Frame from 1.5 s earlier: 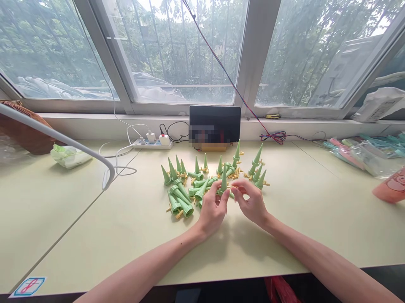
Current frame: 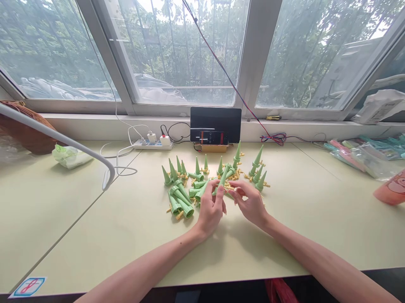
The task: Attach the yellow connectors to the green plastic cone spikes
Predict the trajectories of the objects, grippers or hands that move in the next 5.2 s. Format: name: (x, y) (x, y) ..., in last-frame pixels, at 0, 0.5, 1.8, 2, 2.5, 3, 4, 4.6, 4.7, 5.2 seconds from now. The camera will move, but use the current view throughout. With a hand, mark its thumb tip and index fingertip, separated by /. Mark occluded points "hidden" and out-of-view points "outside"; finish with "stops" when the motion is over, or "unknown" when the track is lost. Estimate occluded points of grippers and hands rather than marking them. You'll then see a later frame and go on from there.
green plastic cone spike: (223, 178) (225, 183) (226, 187) (225, 190) (227, 191) (229, 186) (224, 190) (228, 189) (228, 188) (230, 184)
left hand: (224, 186)/(224, 185) (229, 191)/(225, 184) (220, 185)/(223, 200) (224, 186)/(224, 204) (229, 190)/(227, 194) (230, 193)/(232, 192) (219, 185)/(224, 197) (226, 189)/(227, 197) (227, 190)/(229, 192) (230, 193)/(234, 184)
right hand: (231, 190)/(228, 186) (233, 188)/(230, 191) (236, 186)/(232, 189) (234, 187)/(230, 189) (235, 185)/(233, 190) (237, 184)/(237, 194) (234, 189)/(229, 192) (237, 186)/(235, 193) (237, 186)/(236, 194) (239, 183)/(240, 195)

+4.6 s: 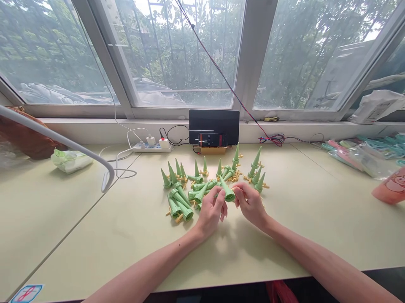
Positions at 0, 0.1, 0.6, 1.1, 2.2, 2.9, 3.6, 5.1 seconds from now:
left hand: (225, 191)/(226, 199) (226, 192)/(229, 194) (230, 195)/(233, 186) (227, 195)/(233, 184) (227, 190)/(226, 206) (232, 195)/(232, 199) (219, 186)/(224, 200) (230, 193)/(231, 191)
right hand: (236, 188)/(234, 195) (237, 187)/(235, 195) (238, 185)/(240, 196) (238, 185)/(242, 199) (237, 188)/(239, 201) (238, 186)/(242, 200) stops

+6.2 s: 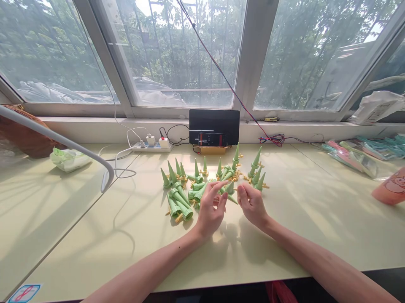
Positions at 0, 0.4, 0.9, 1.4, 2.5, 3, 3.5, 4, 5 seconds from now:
green plastic cone spike: (230, 189) (227, 193) (229, 194) (231, 198) (230, 187) (227, 192) (228, 195) (230, 195) (231, 191)
left hand: (227, 193)/(229, 187) (224, 188)/(228, 210) (227, 190)/(229, 208) (232, 194)/(229, 200) (221, 186)/(224, 207) (221, 186)/(230, 213) (223, 188)/(229, 209) (228, 193)/(226, 205) (232, 197)/(238, 190)

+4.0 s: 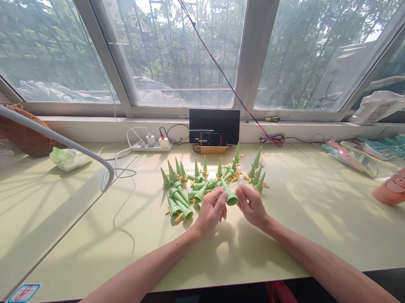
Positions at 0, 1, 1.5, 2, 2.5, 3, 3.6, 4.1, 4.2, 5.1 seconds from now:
green plastic cone spike: (230, 194) (231, 190) (231, 191) (233, 191) (228, 194) (227, 196) (232, 205) (233, 203) (233, 200) (232, 189)
left hand: (228, 192)/(226, 205) (232, 197)/(238, 190) (230, 198)/(238, 188) (227, 197)/(235, 187) (221, 188)/(221, 209) (223, 191)/(224, 212) (231, 205)/(228, 210) (234, 209)/(236, 203) (234, 208)/(237, 200) (222, 186)/(225, 204)
right hand: (238, 190)/(243, 203) (240, 188)/(244, 202) (240, 188)/(243, 202) (240, 187)/(243, 200) (237, 191)/(241, 204) (237, 195)/(240, 207) (241, 197)/(242, 208) (243, 196)/(244, 208) (243, 195)/(244, 208) (241, 189)/(240, 200)

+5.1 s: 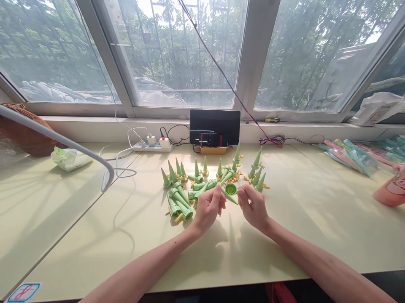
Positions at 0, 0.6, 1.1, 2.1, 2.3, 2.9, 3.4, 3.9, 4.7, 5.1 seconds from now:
green plastic cone spike: (232, 189) (231, 197) (231, 192) (234, 190) (232, 189) (228, 194) (231, 199) (232, 196) (234, 186) (227, 194)
left hand: (222, 186)/(225, 204) (226, 190)/(230, 209) (234, 196)/(237, 192) (227, 198)/(239, 184) (226, 194)/(232, 183) (226, 187)/(226, 214) (230, 192)/(228, 207) (235, 199)/(229, 199) (228, 190)/(225, 198) (222, 184)/(230, 212)

